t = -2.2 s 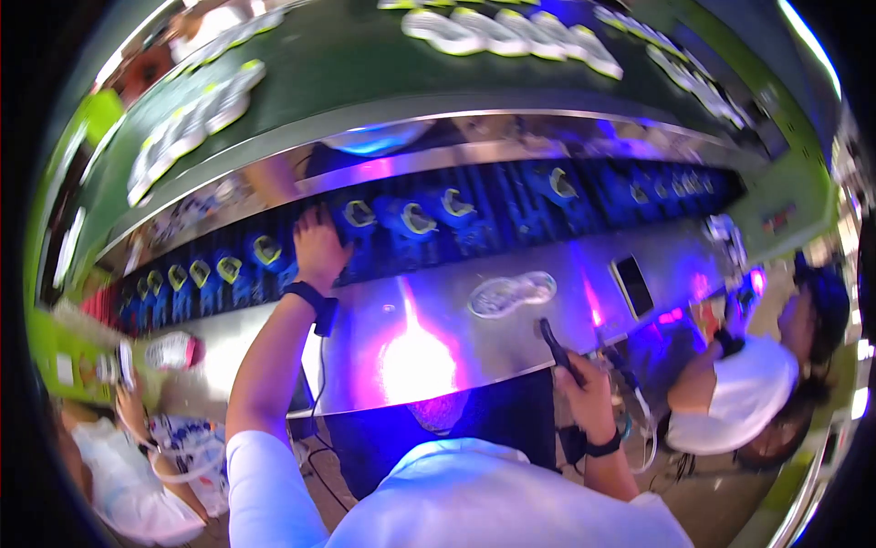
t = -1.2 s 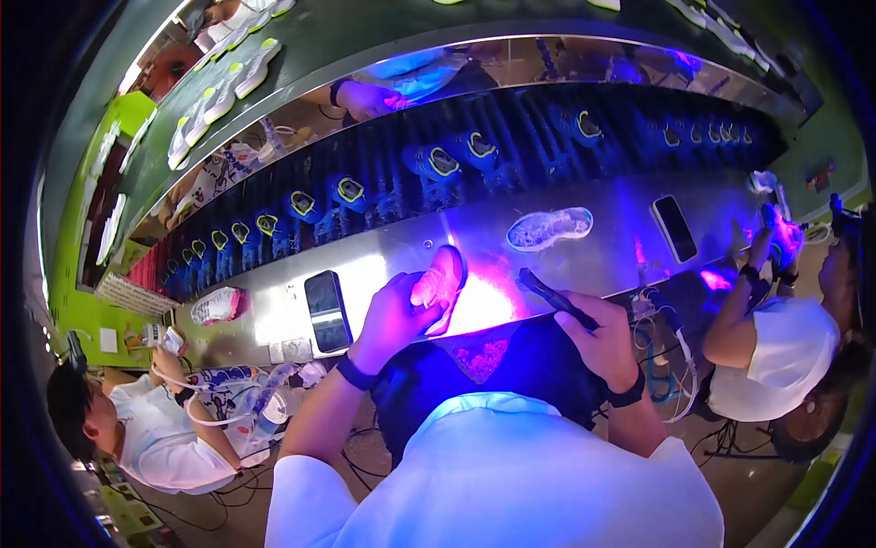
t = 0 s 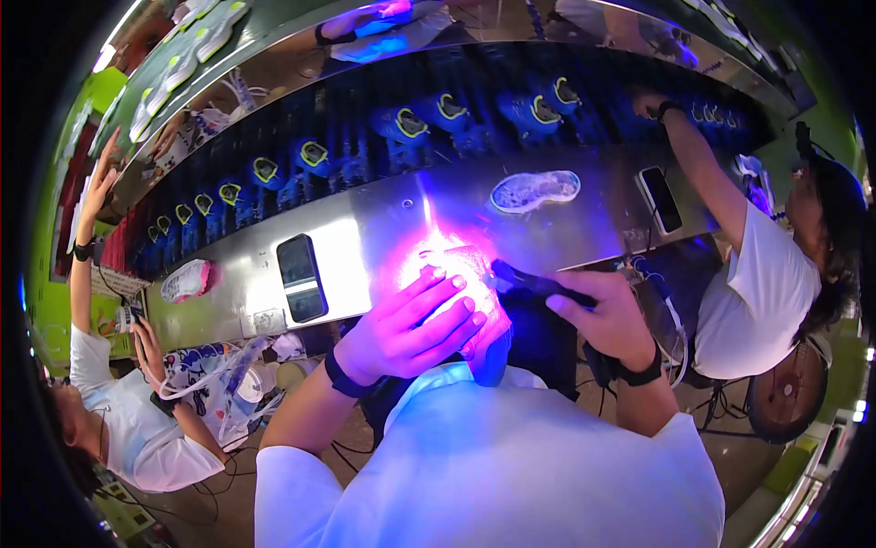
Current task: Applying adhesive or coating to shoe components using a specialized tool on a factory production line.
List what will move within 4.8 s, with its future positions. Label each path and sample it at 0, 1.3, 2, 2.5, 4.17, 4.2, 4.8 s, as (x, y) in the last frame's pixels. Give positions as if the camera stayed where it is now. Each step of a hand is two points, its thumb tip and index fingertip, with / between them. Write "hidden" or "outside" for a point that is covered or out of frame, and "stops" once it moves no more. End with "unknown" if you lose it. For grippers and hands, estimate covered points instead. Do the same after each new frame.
black-handled brush: (542, 285) (549, 311) (549, 272) (547, 262) (540, 269) (538, 268) (528, 257)
blue shoe upper with yellow collar: (468, 304) (470, 293) (475, 287) (481, 283) (465, 276) (465, 276) (460, 271)
left hand: (459, 332)/(481, 319) (444, 304)/(460, 264) (484, 320)/(473, 272) (494, 315)/(474, 276) (446, 261)/(469, 271) (444, 263)/(466, 270) (443, 269)/(481, 275)
right hand: (554, 304)/(547, 275) (552, 332)/(549, 309) (556, 292)/(551, 268) (557, 279)/(548, 257) (560, 286)/(553, 260) (559, 284)/(551, 258) (544, 274)/(535, 245)

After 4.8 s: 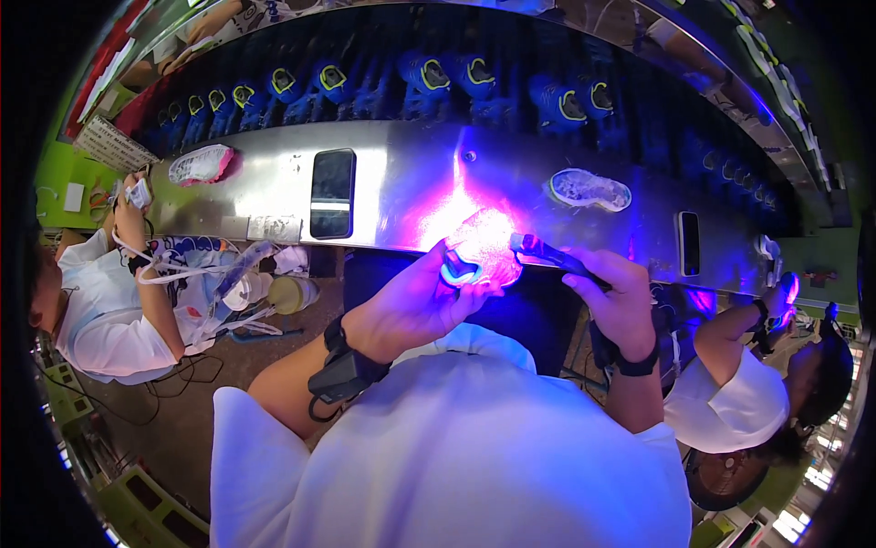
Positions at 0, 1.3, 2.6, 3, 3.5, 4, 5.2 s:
black-handled brush: (558, 259) (624, 265) (623, 253) (615, 273) (617, 284) (595, 291) (609, 257)
blue shoe upper with yellow collar: (482, 249) (366, 87) (369, 75) stops
blue shoe upper with yellow collar: (476, 75) (476, 75) (549, 265) (559, 279) (556, 263) (545, 253) (542, 266)
left hand: (462, 238)/(500, 258) (380, 59)/(377, 62) (530, 274)/(560, 251) (533, 286)/(565, 281) (533, 267)/(572, 251) (514, 265)/(553, 227) (551, 302)/(528, 259)
right hand: (568, 283)/(571, 249) (617, 290)/(627, 269) (625, 276)/(629, 244) (614, 294)/(620, 261) (623, 303)/(619, 274) (600, 310)/(591, 288) (613, 279)/(611, 254)

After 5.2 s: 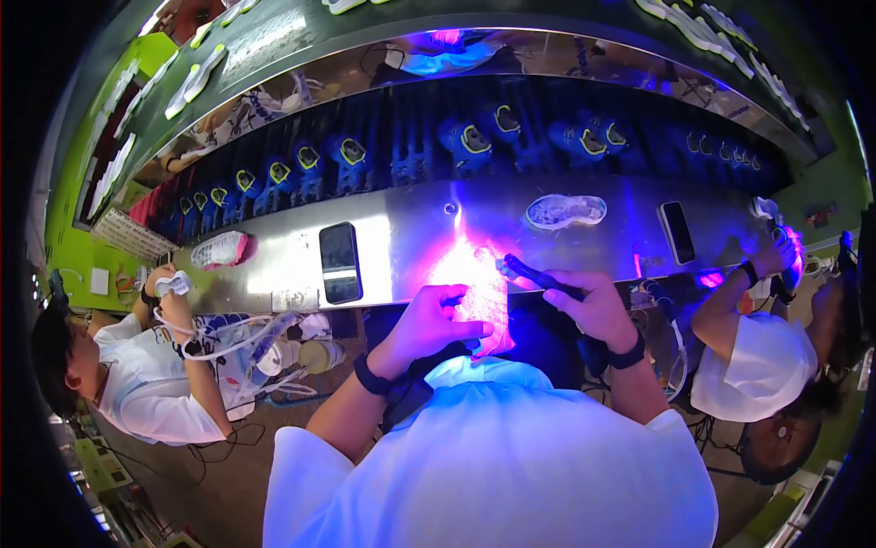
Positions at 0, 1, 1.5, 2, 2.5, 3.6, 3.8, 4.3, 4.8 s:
black-handled brush: (541, 278) (560, 307) (566, 294) (563, 279) (560, 279) (628, 273) (630, 260) (644, 269) (602, 254)
blue shoe upper with yellow collar: (482, 301) (490, 283) (495, 278) (499, 283) (502, 285) (393, 147) (404, 148) stops
blue shoe upper with yellow collar: (505, 122) (505, 122) (505, 122) (505, 122) (505, 122) (505, 122) (505, 122) (522, 137) (598, 267)
left hand: (489, 334)/(472, 297) (492, 288)/(486, 271) (486, 266)/(496, 281) (477, 269)/(503, 277) (472, 274)/(520, 296) (414, 129)/(409, 132) (484, 106)/(479, 101) (511, 128)/(509, 135) (529, 282)/(547, 246)
right hand: (549, 299)/(545, 274) (566, 328)/(561, 304) (578, 313)/(577, 286) (582, 294)/(575, 269) (569, 297)/(564, 269) (627, 297)/(629, 275) (629, 284)/(630, 261) (641, 293)/(642, 270) (610, 267)/(607, 242)

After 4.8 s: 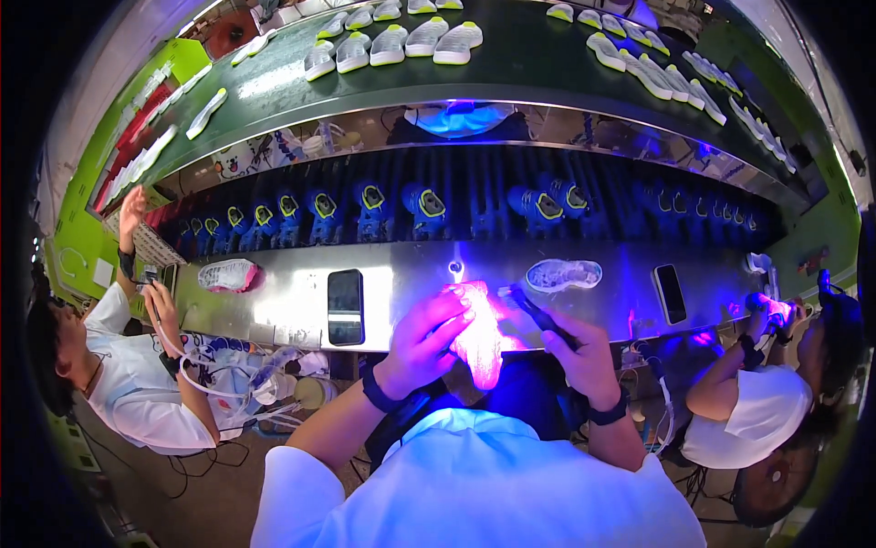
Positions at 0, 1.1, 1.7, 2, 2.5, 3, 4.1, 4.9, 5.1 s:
black-handled brush: (542, 318) (558, 361) (552, 375) (561, 365) (561, 341) (562, 362) (585, 352) (572, 337) (571, 340)
blue shoe upper with yellow collar: (475, 336) (509, 345) (509, 345) (507, 353) (514, 356) (531, 354) (544, 335) (531, 346) (535, 346)
left hand: (460, 343)/(472, 309) (481, 351)/(503, 332) (478, 358)/(497, 323) (489, 365)/(496, 330) (511, 390)/(505, 349) (527, 372)/(524, 363) (527, 329)/(530, 346) (504, 336)/(538, 350) (513, 345)/(543, 355)
right hand: (550, 332)/(548, 305) (563, 376)/(557, 348) (551, 395)/(549, 371) (570, 382)/(565, 357) (567, 357)/(562, 335) (565, 377)/(562, 356) (592, 368)/(592, 346) (582, 352)/(579, 330) (576, 355)/(575, 332)

